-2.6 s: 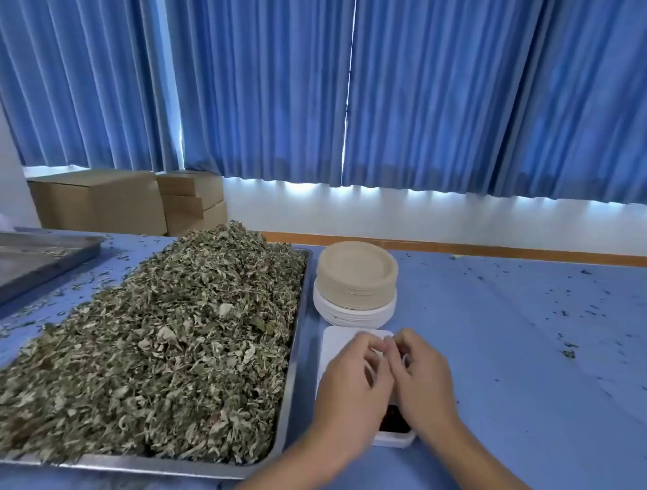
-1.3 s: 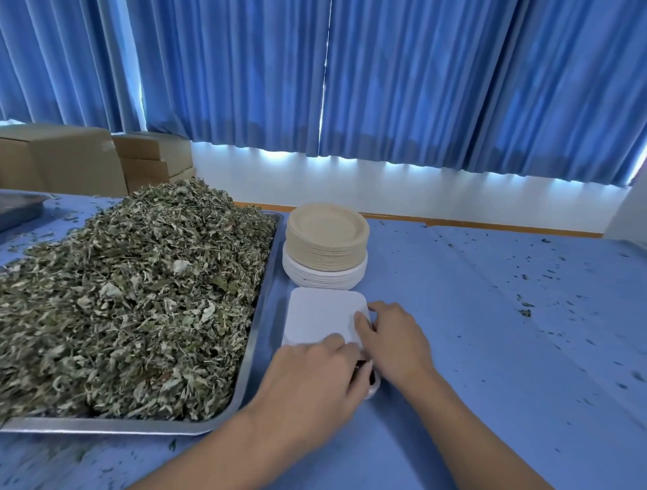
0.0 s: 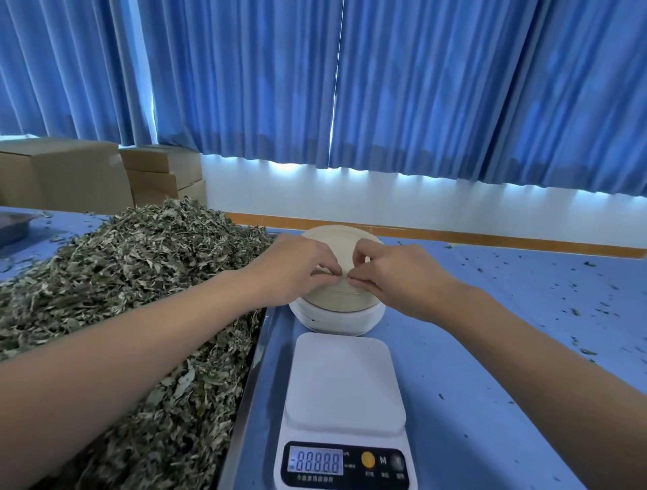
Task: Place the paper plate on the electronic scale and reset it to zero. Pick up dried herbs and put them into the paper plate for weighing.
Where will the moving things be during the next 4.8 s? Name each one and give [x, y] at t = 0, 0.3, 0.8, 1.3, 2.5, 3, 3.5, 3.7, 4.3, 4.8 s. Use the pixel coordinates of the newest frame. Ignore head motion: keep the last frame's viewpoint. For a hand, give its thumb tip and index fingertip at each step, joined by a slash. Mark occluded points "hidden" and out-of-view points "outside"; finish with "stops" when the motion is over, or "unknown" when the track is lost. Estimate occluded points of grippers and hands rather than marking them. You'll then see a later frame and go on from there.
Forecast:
beige paper plate: [341, 251] [341, 244] [342, 262] [344, 376] stops
handful of dried herbs: hidden hidden hidden hidden hidden hidden [233, 324] [234, 319] [244, 275] [343, 366]
left hand: [339, 276]/[343, 277] [347, 262]/[342, 262] [342, 296]/[352, 291] [338, 431]/[356, 409] [309, 366]/[307, 356] [268, 326]/[277, 307] [213, 327]/[240, 308] [209, 318]/[235, 310] [242, 290]/[258, 270] [352, 380]/[359, 354]
right hand: [351, 272]/[353, 280] [372, 261]/[366, 261] [389, 297]/[382, 292] [405, 397]/[388, 378] [381, 464]/[379, 400] [381, 481]/[386, 389] [437, 386]/[407, 378] [438, 358]/[414, 352] [443, 358]/[427, 357] [430, 358]/[419, 365]

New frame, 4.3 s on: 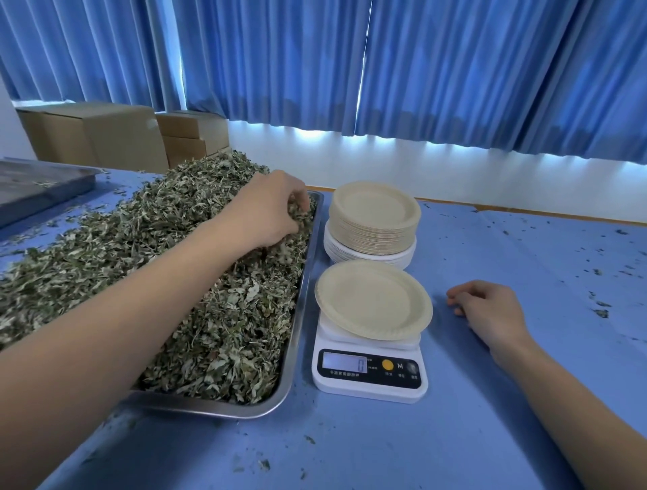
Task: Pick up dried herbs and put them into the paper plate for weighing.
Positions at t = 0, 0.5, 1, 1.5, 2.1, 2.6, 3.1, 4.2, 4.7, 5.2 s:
handful of dried herbs: [294, 214] [377, 291] [365, 295] stops
small bunch of dried herbs: hidden hidden hidden [280, 259] [274, 239] [303, 238] [386, 266] hidden hidden hidden
left hand: [293, 227]/[306, 210] [384, 302]/[391, 284] [288, 260]/[290, 251] [268, 259]/[283, 258] [266, 231]/[282, 231] [295, 225]/[308, 224] [386, 256]/[392, 251] [276, 268]/[285, 263] [344, 250]/[336, 251] [354, 301]/[356, 284]
right hand: [464, 297]/[449, 296] [451, 297]/[441, 301] stops

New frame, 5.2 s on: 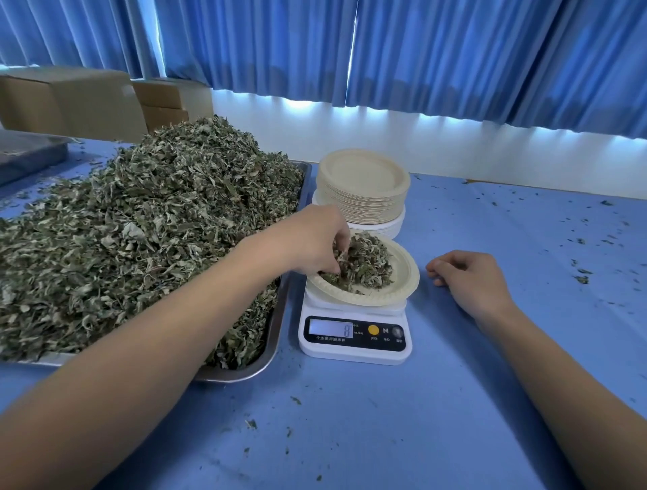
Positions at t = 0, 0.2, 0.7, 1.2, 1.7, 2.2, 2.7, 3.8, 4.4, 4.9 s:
pinch of dried herbs: [339, 263] [335, 248] [343, 218] hidden hidden hidden hidden hidden hidden hidden
pinch of dried herbs: hidden hidden hidden hidden hidden hidden [329, 263] [336, 231] hidden hidden
left hand: [341, 269]/[343, 252] [339, 248]/[343, 232] [334, 214]/[339, 208] [232, 207]/[239, 206] [263, 210]/[271, 205] [319, 233]/[321, 222] [326, 261]/[326, 259] [330, 226]/[330, 222] [260, 201]/[270, 197] [318, 249]/[310, 246]
right hand: [438, 264]/[429, 273] [438, 263]/[428, 272] [436, 264]/[430, 273] [436, 265]/[428, 274] [434, 268]/[428, 277] [437, 269]/[429, 277] [435, 268]/[428, 277] [436, 268]/[428, 276] [436, 265]/[428, 273] [404, 263]/[407, 271]

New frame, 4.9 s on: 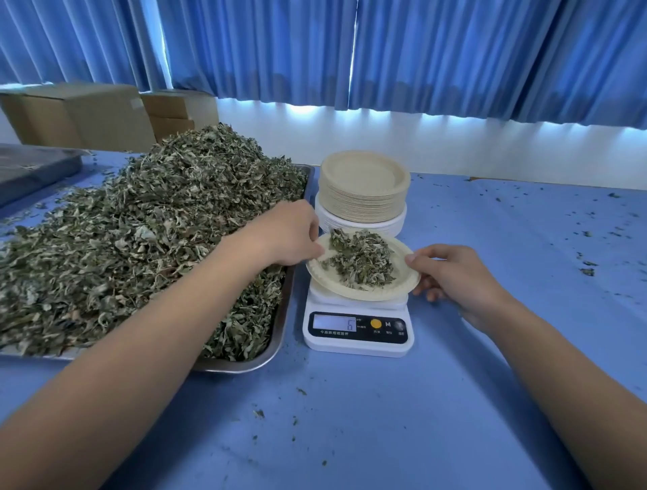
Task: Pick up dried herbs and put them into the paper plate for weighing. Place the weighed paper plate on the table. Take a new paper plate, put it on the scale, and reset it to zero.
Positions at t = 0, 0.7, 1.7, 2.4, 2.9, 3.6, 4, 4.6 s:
beige paper plate: [363, 264] [487, 253] [464, 187] stops
beige paper plate: [365, 175] [365, 175] [365, 175] [365, 175] [360, 171] [360, 165] [364, 155] [363, 162]
handful of dried herbs: [361, 260] [491, 248] [467, 184] stops
left hand: [321, 247]/[313, 245] [439, 256]/[444, 253] [464, 206]/[469, 203] [393, 152]/[391, 169] [350, 183]/[353, 185] [359, 179]/[363, 181] [357, 156]/[362, 160] [359, 171]/[356, 178]
right hand: [406, 259]/[409, 268] [528, 266]/[527, 267] [482, 191]/[482, 201] [403, 147]/[395, 160] [368, 190]/[364, 190] [367, 174]/[371, 184] [372, 152]/[374, 161] [380, 173]/[376, 174]

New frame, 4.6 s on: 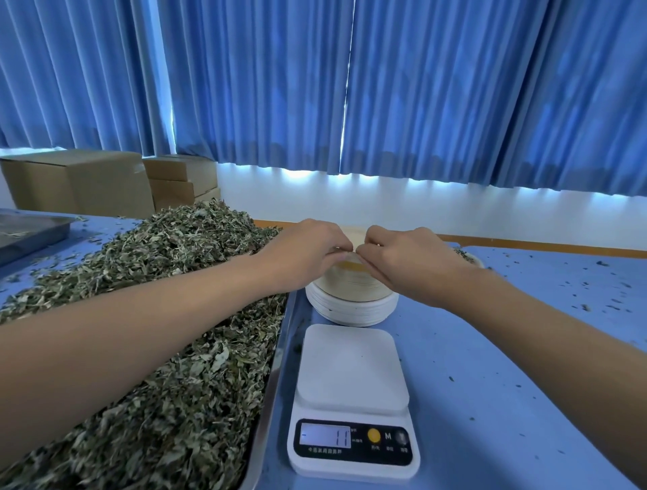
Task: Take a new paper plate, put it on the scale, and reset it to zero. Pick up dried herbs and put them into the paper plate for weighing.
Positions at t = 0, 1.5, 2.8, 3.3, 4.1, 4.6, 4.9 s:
beige paper plate: [354, 243] [348, 362] stops
handful of dried herbs: hidden hidden [263, 266] [349, 341] [341, 356] stops
left hand: [350, 253]/[347, 259] [273, 336]/[269, 308] [265, 271]/[268, 254] [354, 348]/[360, 326] [248, 347]/[252, 331] [263, 360]/[262, 338] [252, 328]/[257, 315]
right hand: [371, 254]/[368, 254] [441, 308]/[437, 331] [440, 331]/[441, 352] stops

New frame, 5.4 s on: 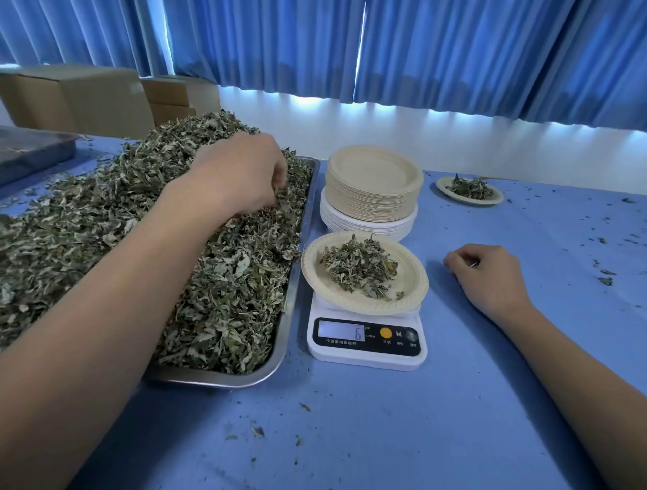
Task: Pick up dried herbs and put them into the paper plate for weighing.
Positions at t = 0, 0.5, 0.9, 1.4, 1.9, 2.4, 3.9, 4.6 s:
pinch of dried herbs: [279, 197] [324, 196] [372, 246] hidden hidden hidden hidden hidden
pinch of dried herbs: hidden hidden hidden hidden hidden [290, 264] hidden [379, 261]
left hand: [268, 201]/[277, 193] [312, 208]/[319, 196] [363, 248]/[370, 234] [288, 221]/[287, 215] [281, 269]/[280, 256] [282, 267]/[277, 254] [274, 204]/[284, 191] [372, 267]/[383, 253]

